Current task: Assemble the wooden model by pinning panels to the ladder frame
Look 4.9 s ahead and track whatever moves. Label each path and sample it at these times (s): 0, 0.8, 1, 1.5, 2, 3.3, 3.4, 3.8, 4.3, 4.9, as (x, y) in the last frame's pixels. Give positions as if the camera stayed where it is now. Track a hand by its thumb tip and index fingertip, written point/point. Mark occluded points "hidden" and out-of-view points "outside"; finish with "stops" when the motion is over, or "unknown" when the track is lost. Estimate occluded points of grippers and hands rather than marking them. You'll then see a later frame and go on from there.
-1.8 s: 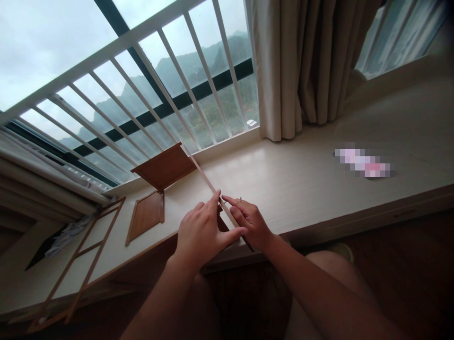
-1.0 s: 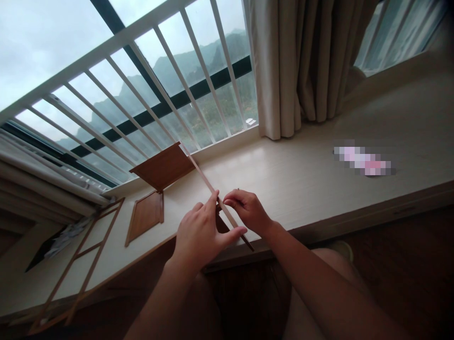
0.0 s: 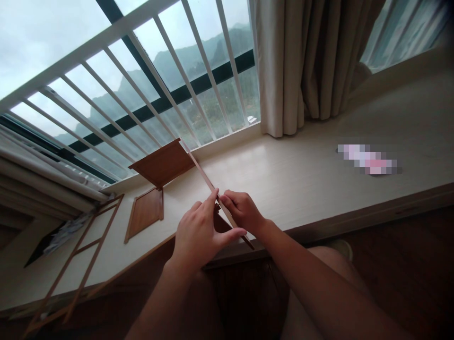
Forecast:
small metal hex key: hidden hidden hidden hidden (238, 190) (247, 198) (247, 194) (235, 187) (231, 197) (230, 199)
wooden ladder frame with attached panel: (214, 191) (217, 189) (217, 190) (215, 190) (214, 188) (208, 187) (206, 186) (203, 185) (208, 185) (210, 186)
left hand: (241, 231)/(219, 190) (218, 210)/(225, 194) (219, 209)/(225, 193) (235, 208)/(224, 196) (234, 207)/(223, 196) (232, 207)/(223, 197) stops
right hand: (222, 199)/(227, 208) (224, 192)/(222, 206) (227, 193)/(225, 208) (230, 198)/(230, 205) (230, 198)/(233, 207) (251, 194)/(244, 196) (251, 192)/(246, 193) (241, 191)/(232, 187) (238, 195)/(232, 196) (238, 194)/(232, 197)

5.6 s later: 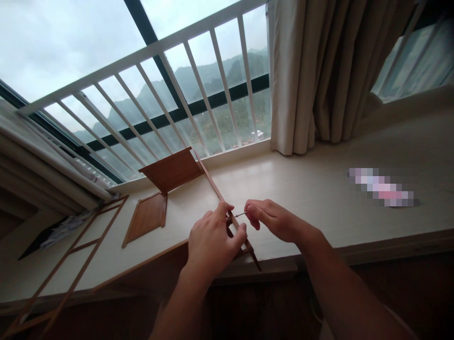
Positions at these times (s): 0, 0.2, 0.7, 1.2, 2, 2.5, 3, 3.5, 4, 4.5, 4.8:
right hand: (249, 210)/(256, 225) (254, 208)/(250, 223) (248, 199)/(253, 217) (249, 197)/(256, 212) (251, 205)/(254, 209) (252, 206)/(252, 209) (251, 207)/(248, 208) (247, 199)/(257, 217) (248, 200)/(259, 217) (252, 200)/(257, 210) (250, 203)/(253, 209)

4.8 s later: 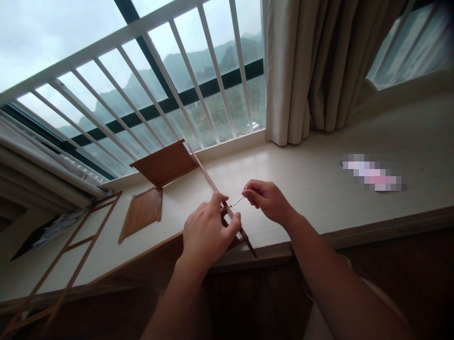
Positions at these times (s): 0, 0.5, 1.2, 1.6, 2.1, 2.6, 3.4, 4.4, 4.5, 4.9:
right hand: (244, 193)/(247, 199) (243, 196)/(244, 200) (238, 189)/(251, 201) (246, 192)/(252, 201) (244, 196)/(249, 206) (247, 198)/(250, 208) (245, 185)/(254, 204) (246, 200)/(245, 206) (246, 199)/(244, 206) (242, 188)/(254, 206)

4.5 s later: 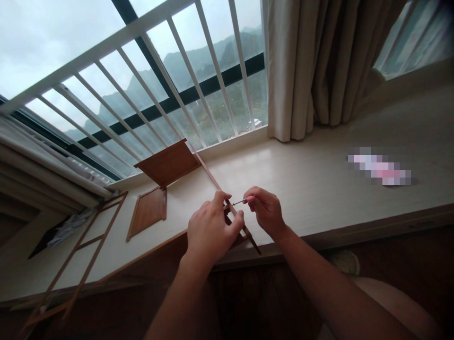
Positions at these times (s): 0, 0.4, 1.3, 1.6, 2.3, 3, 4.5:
right hand: (249, 197)/(247, 204) (245, 186)/(257, 203) (247, 195)/(249, 203) (247, 192)/(250, 205) (249, 189)/(255, 200) (248, 195)/(247, 203) (248, 197)/(248, 205)

